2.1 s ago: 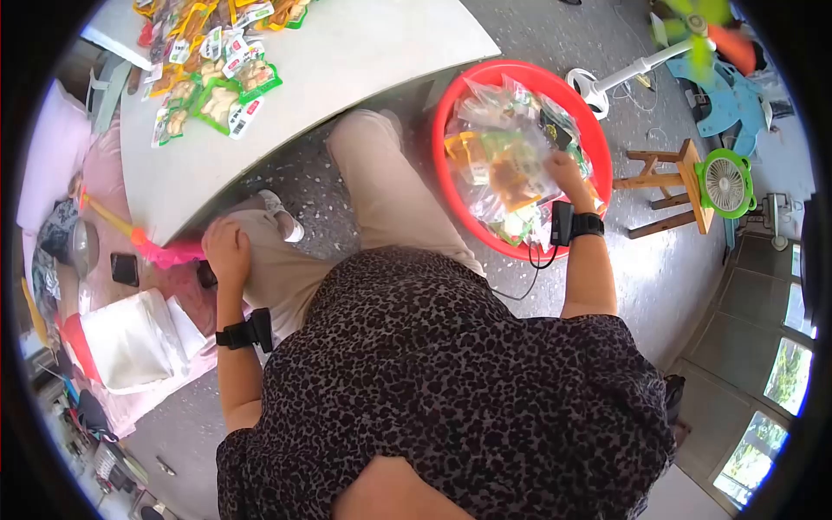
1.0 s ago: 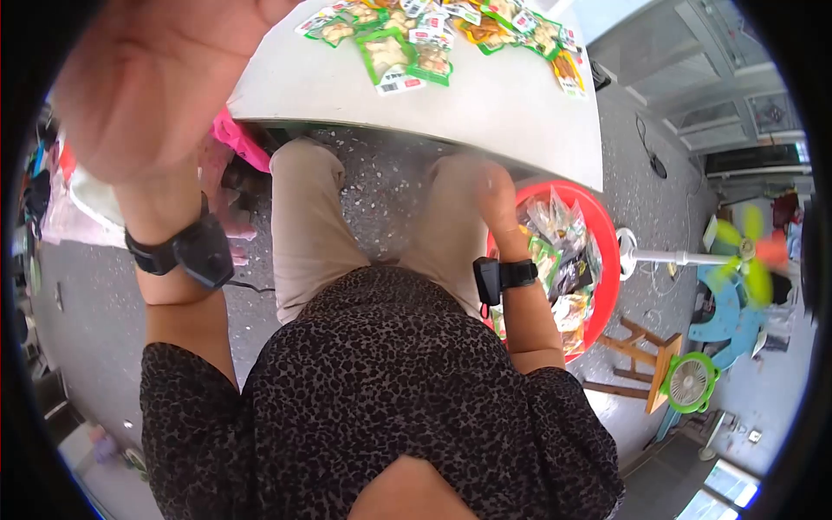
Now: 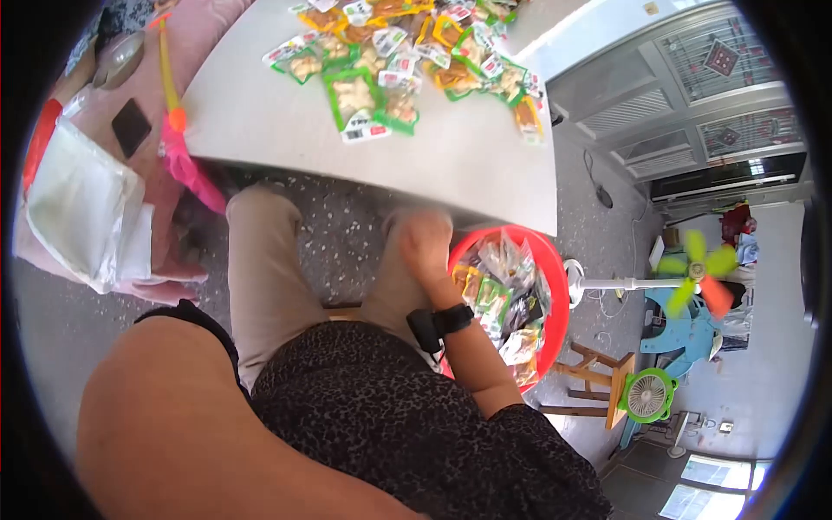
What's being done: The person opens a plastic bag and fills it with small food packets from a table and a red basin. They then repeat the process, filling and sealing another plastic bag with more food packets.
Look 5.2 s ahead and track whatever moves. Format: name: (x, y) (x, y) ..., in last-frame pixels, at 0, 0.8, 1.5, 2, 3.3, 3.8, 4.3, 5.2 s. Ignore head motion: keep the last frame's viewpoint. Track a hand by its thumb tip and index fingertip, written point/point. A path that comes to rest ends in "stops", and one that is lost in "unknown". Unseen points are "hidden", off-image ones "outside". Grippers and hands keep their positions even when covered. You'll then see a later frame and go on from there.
left hand: (216, 499)/(227, 514) (176, 415)/(182, 405) (173, 421)/(187, 413) outside unknown

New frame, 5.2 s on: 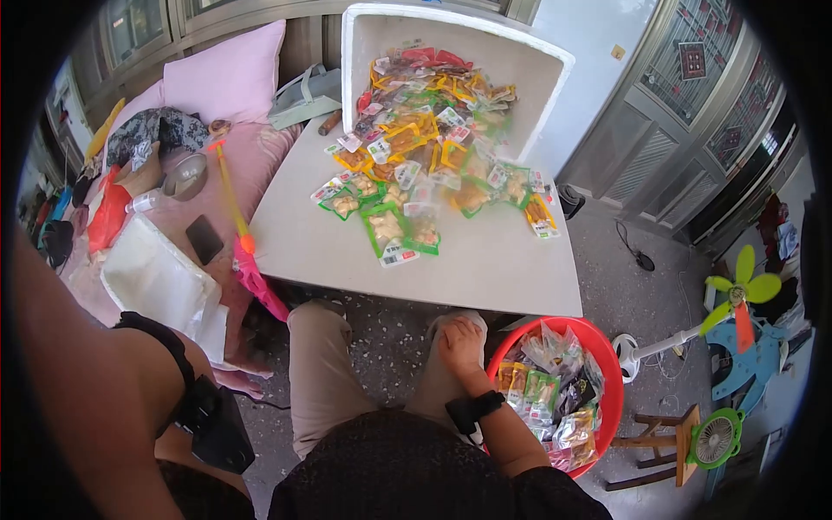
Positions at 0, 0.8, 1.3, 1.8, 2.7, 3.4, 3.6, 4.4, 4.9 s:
clear zip plastic bag: hidden hidden (162, 282) (163, 284) (327, 325) (330, 332) (329, 333) (346, 341) (338, 340)
left hand: (318, 446)/(311, 401) (183, 302)/(172, 296) (177, 300)/(174, 304) (178, 300)/(173, 299) (341, 364)/(336, 364) (360, 357)/(351, 351) (360, 358)/(350, 356) (349, 354)/(352, 359) (353, 355)/(348, 352)
right hand: (445, 335)/(446, 329) (445, 334)/(446, 328) (445, 333)/(444, 326) (445, 333)/(446, 326) (360, 337)/(356, 334) (361, 339)/(359, 344) (354, 343)/(356, 347) (360, 349)/(360, 352) (357, 354)/(358, 355)

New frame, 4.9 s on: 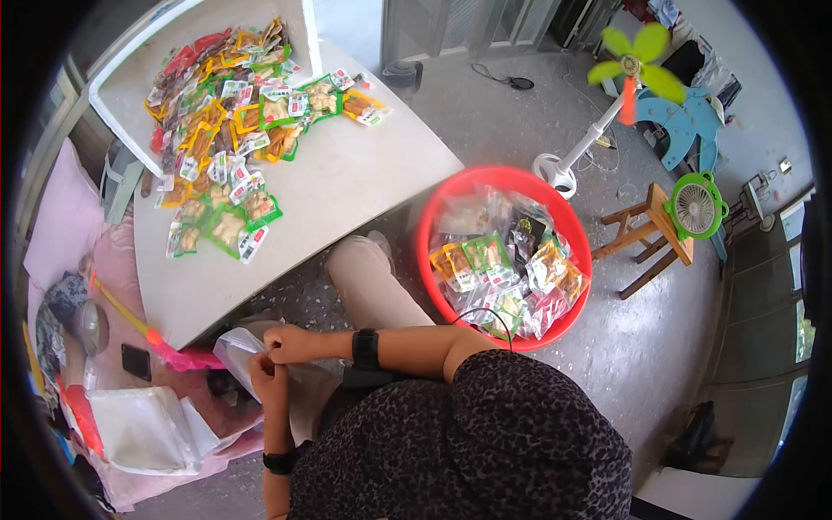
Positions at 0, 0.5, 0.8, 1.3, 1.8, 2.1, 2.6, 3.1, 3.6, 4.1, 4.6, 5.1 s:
clear zip plastic bag: (254, 357) (254, 355) (239, 354) (153, 322) (176, 303) (175, 308) (188, 298) (189, 302) (198, 296) (199, 294) (192, 298) (191, 296)
large green snack packet: (234, 233) (234, 233) (234, 233) (234, 233) (233, 226) (232, 223) (250, 255) (257, 262) (234, 274) (213, 280) (196, 288) (195, 287)
small green snack packet: (257, 203) (257, 203) (257, 203) (257, 203) (257, 203) (257, 203) (257, 203) (257, 203) (257, 203) (257, 203) (248, 186) (273, 189)
left hand: (275, 359)/(270, 360) (267, 367)/(262, 357) (275, 364)/(254, 346) (181, 338)/(171, 328) (212, 295)/(209, 297) (210, 293)/(209, 296) (224, 285)/(222, 281) (226, 287)/(226, 282) (241, 280)/(240, 279) stops
right hand: (276, 356)/(278, 356) (278, 351)/(281, 351) (277, 355)/(279, 354) (230, 289)/(232, 281) (246, 248)/(248, 225) (245, 237)/(245, 227) (254, 239)/(249, 236) (259, 247)/(256, 246) (243, 251)/(241, 250) (239, 259)/(236, 255) (253, 200)/(251, 188) (287, 191)/(286, 186)

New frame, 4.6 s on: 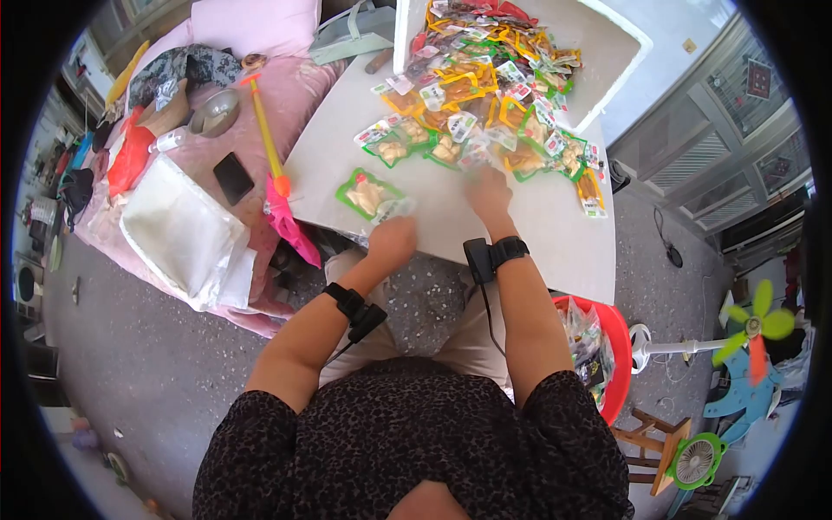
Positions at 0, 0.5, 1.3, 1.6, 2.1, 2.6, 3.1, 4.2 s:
small green snack packet: (482, 170) (502, 195) (510, 207) stops
large green snack packet: (539, 133) (539, 133) (539, 123) (538, 120) (512, 175) (470, 231) (447, 260) (463, 247)
left hand: (410, 232)/(410, 228) (411, 232)/(412, 227) (412, 232)/(413, 225) (413, 232)/(414, 225) (413, 230)/(411, 229) (411, 228)/(410, 223) (451, 244)/(455, 230) (409, 240)/(401, 233)
right hand: (475, 183)/(481, 172) (507, 207)/(508, 201) (525, 145)/(534, 133) (526, 143)/(530, 139) (533, 186)/(533, 180) (507, 212)/(502, 213) (469, 222)/(465, 222) (481, 255)/(481, 244)

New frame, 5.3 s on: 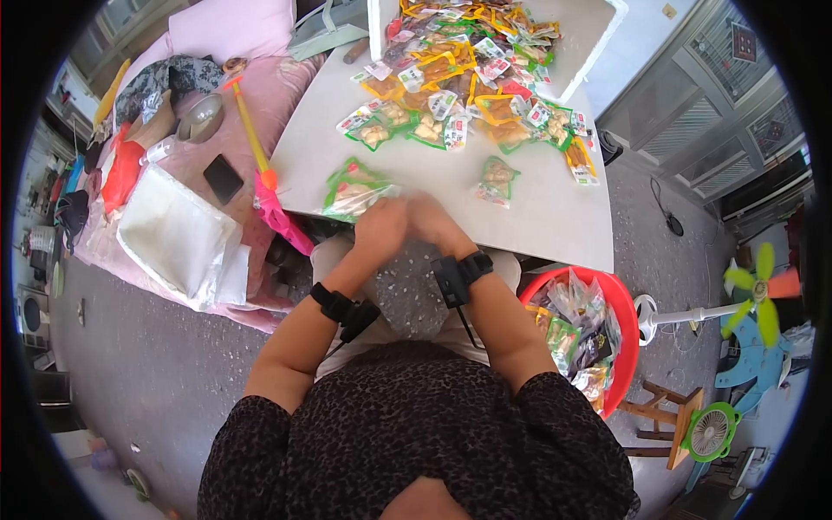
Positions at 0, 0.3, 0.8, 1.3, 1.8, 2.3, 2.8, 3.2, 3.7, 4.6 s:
large green snack packet: (365, 178) (366, 175) (372, 172) (372, 168) (372, 170) (371, 169) (364, 169) (367, 163) stops
orange snack packet: (507, 133) (507, 133) (507, 133) (494, 122) (497, 154) (497, 154) (482, 152) hidden hidden (508, 149)
orange snack packet: (501, 110) (501, 110) (501, 110) (501, 110) (513, 116) (518, 115) (494, 100) stops
left hand: (404, 212)/(400, 212) (409, 212)/(406, 207) (412, 216)/(411, 211) (415, 215)/(414, 210) (414, 216)/(413, 210) (413, 215)/(413, 210) (411, 216)/(411, 210) (415, 210)/(415, 204) stops
right hand: (401, 209)/(393, 209) (444, 191)/(440, 185) (521, 128)/(526, 125) (485, 135)/(497, 125) (527, 133)/(526, 129) (536, 125)/(537, 120) (490, 167)/(485, 161) (437, 96)/(444, 85) (426, 121)/(429, 117) (449, 111)/(451, 107)

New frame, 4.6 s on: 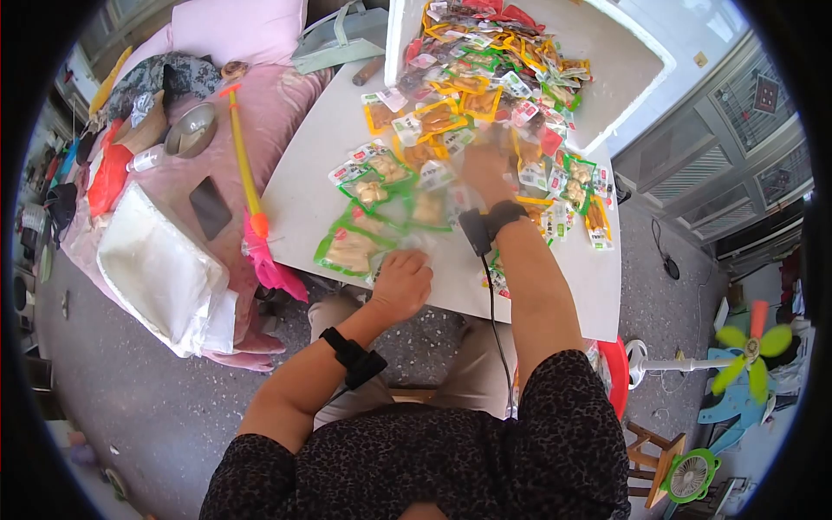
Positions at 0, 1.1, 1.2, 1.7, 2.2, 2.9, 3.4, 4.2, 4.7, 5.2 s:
clear zip plastic bag: (364, 246) (363, 245) (362, 246) (362, 246) (360, 249) (337, 236) (339, 240) (336, 229) stops
large green snack packet: (374, 226) (373, 225) (372, 225) (373, 226) (370, 229) (355, 221) (358, 224) (351, 214) stops
large green snack packet: (352, 252) (352, 252) (351, 252) (350, 253) (351, 255) (324, 240) (328, 242) (323, 233) stops
orange snack packet with white label: (430, 121) (432, 131) (433, 145) (476, 196) (499, 218) (490, 278) (447, 273) (453, 269) stops
left hand: (427, 283)/(426, 277) (428, 283)/(426, 277) (427, 282)/(425, 276) (425, 283)/(425, 278) (423, 284)/(423, 277) (377, 272)/(377, 265) (383, 283)/(382, 275) (385, 264)/(382, 258) stops
right hand: (469, 160)/(471, 155) (449, 141)/(455, 135) (462, 148)/(465, 147) (511, 191)/(508, 184) (514, 227)/(514, 220) (508, 285)/(510, 279) (468, 293)/(471, 281) (471, 289)/(472, 283) (473, 288)/(473, 279) (476, 288)/(477, 278)

